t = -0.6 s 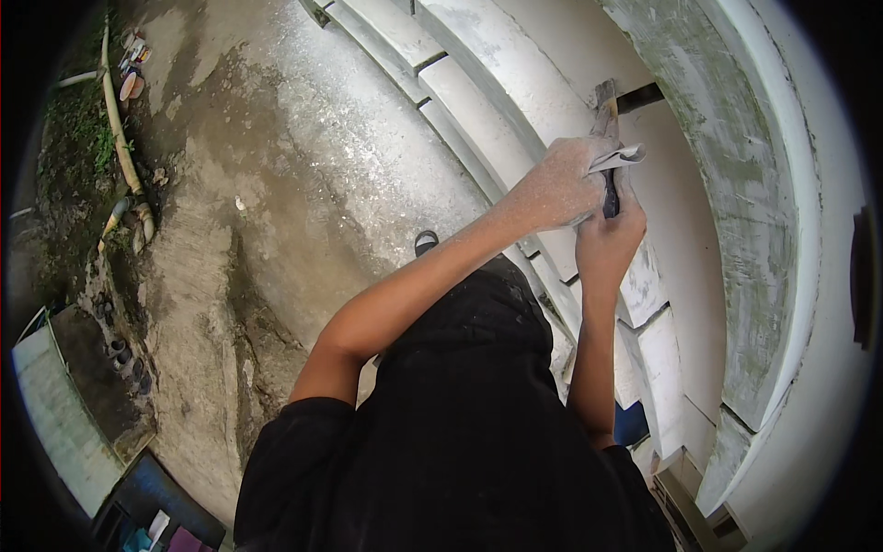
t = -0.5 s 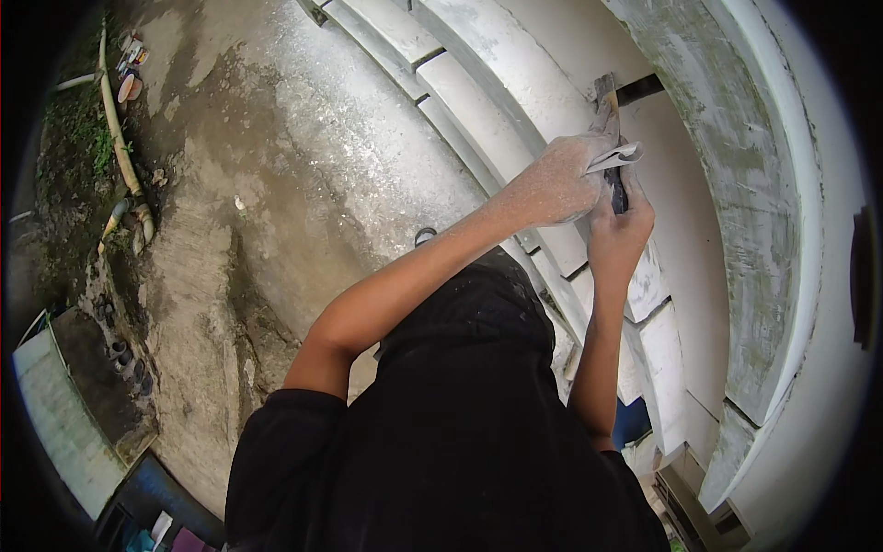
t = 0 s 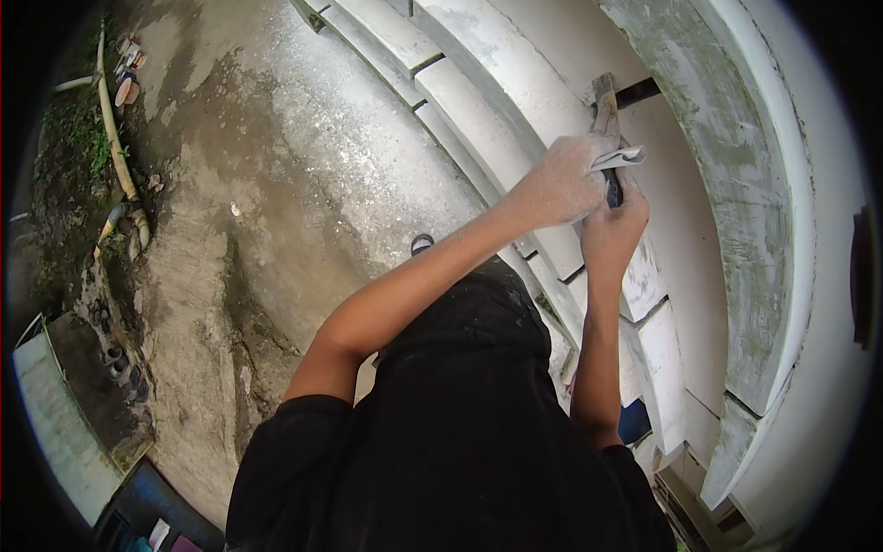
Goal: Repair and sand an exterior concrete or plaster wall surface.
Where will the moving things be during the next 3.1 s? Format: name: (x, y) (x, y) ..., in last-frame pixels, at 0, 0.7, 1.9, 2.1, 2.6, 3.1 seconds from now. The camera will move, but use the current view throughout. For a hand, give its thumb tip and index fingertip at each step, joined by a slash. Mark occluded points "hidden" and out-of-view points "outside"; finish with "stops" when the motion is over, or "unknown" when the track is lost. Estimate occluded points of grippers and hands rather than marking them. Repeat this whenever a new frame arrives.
metal putty knife with black handle: (608, 132) (618, 170) (643, 168) (612, 104) (630, 138) (638, 153)
folded gray sandpaper: (620, 159) (619, 203) (650, 204) (627, 137) (643, 178) (645, 200)
left hand: (601, 190)/(611, 174) (598, 219)/(627, 175) (617, 208)/(632, 184) (597, 158)/(615, 136) (618, 193)/(630, 166) (610, 212)/(643, 167)
right hand: (596, 197)/(608, 172) (603, 217)/(614, 192) (627, 208)/(634, 186) (607, 164)/(613, 145) (620, 194)/(626, 171) (625, 213)/(636, 180)

